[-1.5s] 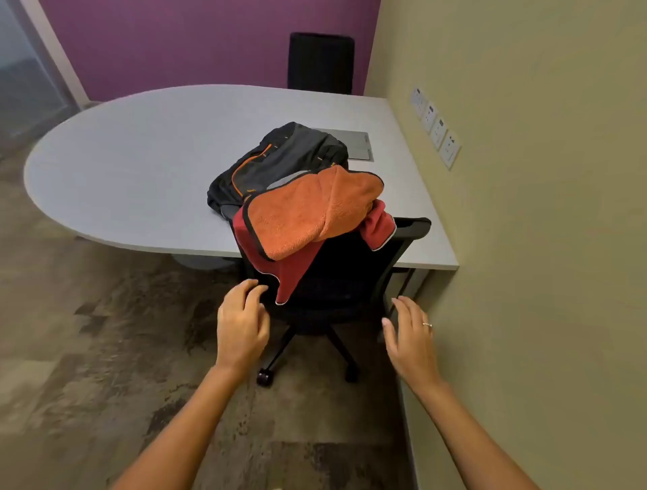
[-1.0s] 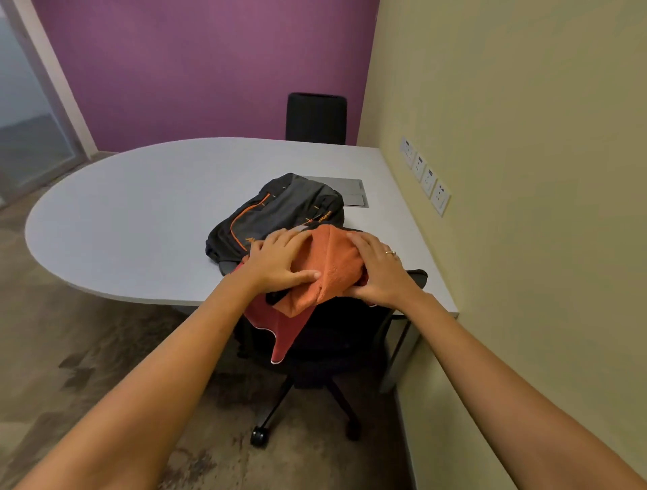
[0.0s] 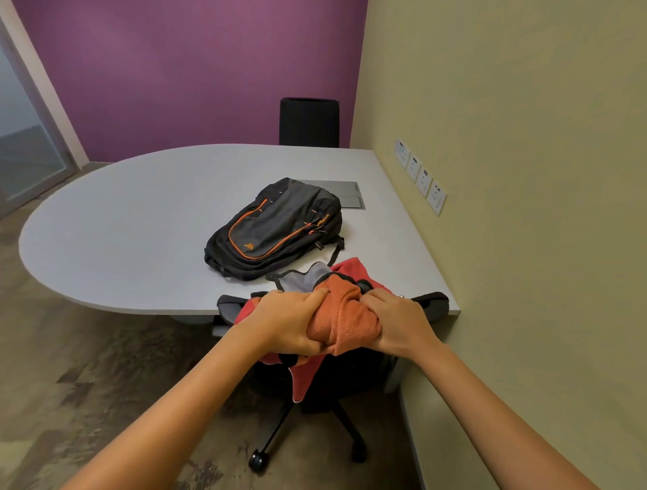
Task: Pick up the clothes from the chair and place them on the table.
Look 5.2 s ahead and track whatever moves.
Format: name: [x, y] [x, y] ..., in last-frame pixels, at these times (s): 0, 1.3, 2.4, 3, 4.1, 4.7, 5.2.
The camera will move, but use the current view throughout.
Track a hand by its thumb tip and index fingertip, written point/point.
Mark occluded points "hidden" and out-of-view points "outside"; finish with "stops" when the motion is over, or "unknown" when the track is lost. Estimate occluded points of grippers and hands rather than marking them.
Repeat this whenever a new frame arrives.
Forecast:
red polo shirt: [305, 359] [457, 392] [506, 447] [408, 402] [75, 316] [128, 240] [130, 211]
orange and grey cloth: [339, 313] [557, 401] [519, 377] [386, 311] [100, 246] [145, 195] [154, 173]
black swivel office chair: [334, 372] [361, 409] [387, 437] [323, 339] stops
left hand: [331, 344]/[334, 284] [595, 480]/[554, 378] [487, 362]/[502, 346] [364, 324]/[361, 279] [54, 249]/[55, 230] [111, 186]/[112, 184] [123, 162]/[127, 160]
right hand: [351, 335]/[356, 307] [604, 402]/[576, 365] [490, 394]/[544, 315] [383, 318]/[378, 283] [87, 242]/[81, 220] [139, 189]/[136, 177] [146, 166]/[151, 161]

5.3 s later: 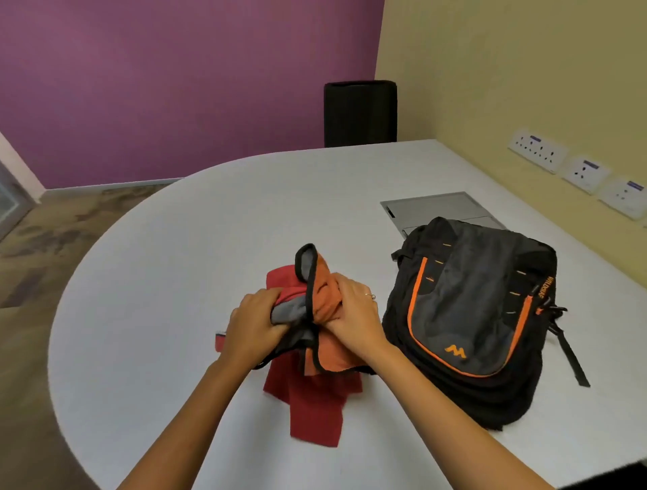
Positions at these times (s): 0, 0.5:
red polo shirt: [308, 379] [265, 347]
orange and grey cloth: [319, 308] [317, 348]
left hand: [297, 311]/[290, 300] [293, 396]/[299, 346]
right hand: [317, 308]/[324, 286] [342, 407]/[342, 358]

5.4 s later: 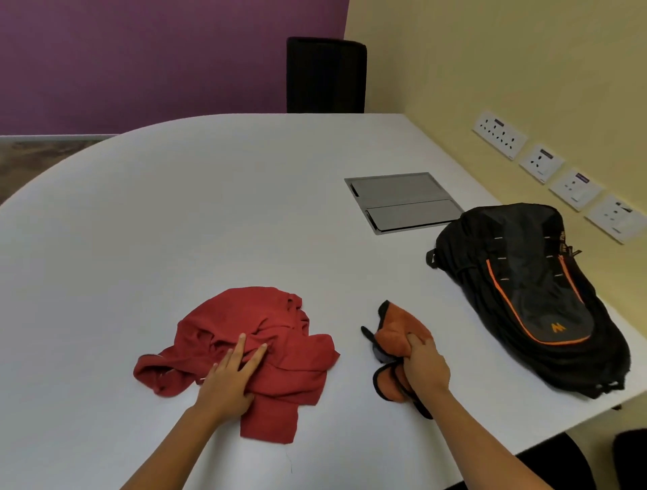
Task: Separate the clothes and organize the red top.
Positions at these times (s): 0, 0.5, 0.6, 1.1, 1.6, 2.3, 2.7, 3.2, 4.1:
red polo shirt: [258, 349] [252, 358] [253, 359] [258, 355] [263, 297] [302, 266] [325, 278] [328, 292] [297, 298]
orange and grey cloth: [399, 346] [442, 297] [445, 296] [443, 325] stops
left hand: [250, 393]/[259, 338] [245, 410]/[261, 348] [248, 397]/[250, 345] [232, 314]/[231, 335] [174, 176]/[182, 199] [113, 174]/[125, 178] [192, 240]/[217, 245] [342, 267]/[321, 269] [321, 176]/[325, 190]
right hand: [406, 347]/[406, 345] [432, 312]/[450, 297] [402, 316]/[425, 296] [277, 366]/[295, 312] [305, 271]/[305, 280] [361, 158]/[361, 157] [352, 125]/[342, 137] [357, 136]/[353, 153] [317, 211]/[329, 215]

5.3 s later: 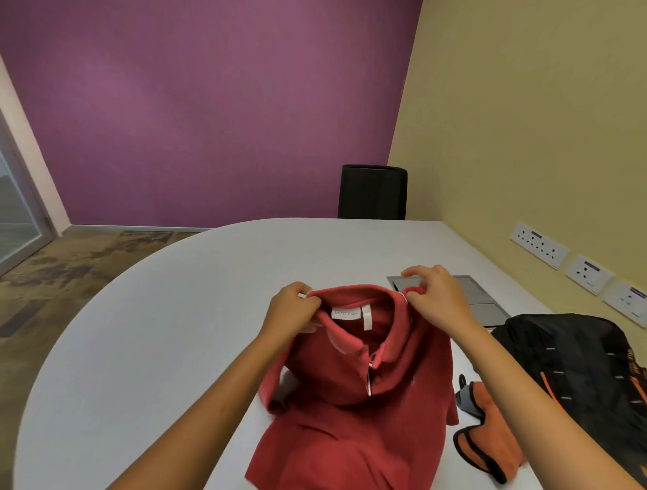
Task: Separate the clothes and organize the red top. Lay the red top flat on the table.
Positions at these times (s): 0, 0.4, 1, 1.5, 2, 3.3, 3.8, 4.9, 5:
red polo shirt: [359, 399] [347, 406] [362, 405] [361, 402] [349, 373] [337, 261] [331, 281] [316, 289] [313, 307]
left hand: [317, 307]/[322, 304] [344, 301]/[346, 299] [332, 343]/[324, 332] [345, 310]/[343, 304] [274, 228]/[266, 238] [275, 49]/[246, 65] [279, 104]/[274, 109] [285, 290]/[271, 293] [271, 332]/[262, 334]
right hand: [404, 294]/[395, 280] [333, 326]/[337, 287] [355, 286]/[364, 293] [362, 286]/[365, 290] [407, 302]/[415, 287] [461, 53]/[489, 84] [411, 102]/[424, 120] [370, 291]/[374, 295] [373, 328]/[377, 333]

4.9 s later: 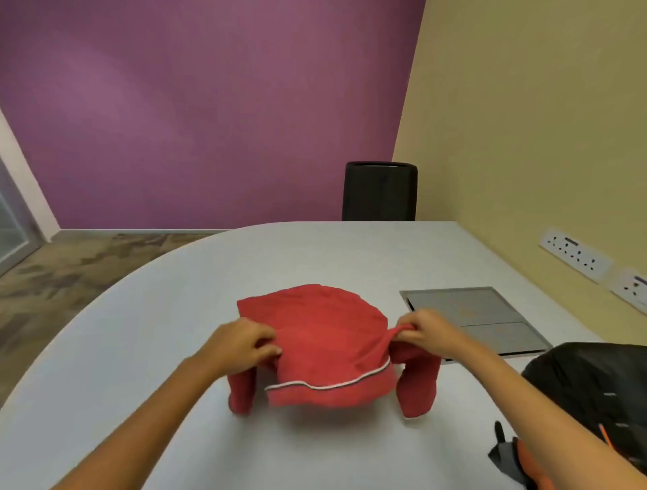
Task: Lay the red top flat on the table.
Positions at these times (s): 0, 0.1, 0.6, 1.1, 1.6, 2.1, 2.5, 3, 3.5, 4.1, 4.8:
red polo shirt: [323, 338] [319, 357] [315, 385] [315, 389] [315, 399] [315, 427] [312, 473] [313, 469] [321, 470] [327, 472] [305, 475]
left hand: [283, 346]/[266, 345] [267, 395]/[255, 395] [253, 455]/[233, 475] [291, 469]/[283, 473] outside outside outside outside outside outside [175, 455]/[161, 485]
right hand: [392, 338]/[398, 346] [396, 384]/[403, 392] [398, 446]/[416, 459] [359, 463]/[373, 466] outside outside outside outside outside outside outside

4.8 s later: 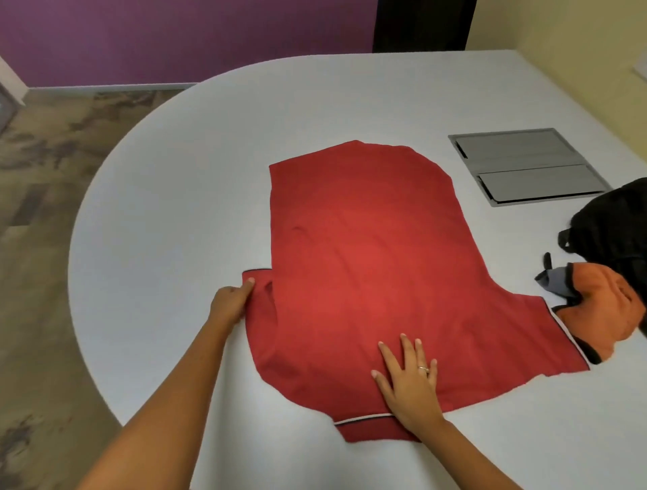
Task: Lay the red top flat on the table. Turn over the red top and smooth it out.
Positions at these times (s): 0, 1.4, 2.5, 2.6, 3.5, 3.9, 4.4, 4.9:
red polo shirt: [374, 293] [358, 293] [369, 305] [367, 304] [357, 261] [359, 240] [358, 246] [358, 247]
left hand: [251, 281]/[246, 303] [224, 333]/[205, 321] [263, 358]/[241, 342] [269, 348]/[245, 339] [277, 192]/[260, 185] [284, 170]/[284, 171] [328, 229]/[328, 227] [327, 196]/[318, 196]
right hand: [376, 363]/[383, 354] [435, 341]/[440, 337] [477, 368]/[496, 357] [477, 356]/[494, 349] [424, 205]/[442, 194] [434, 179]/[433, 175] [386, 231]/[382, 222] [372, 196]/[383, 196]

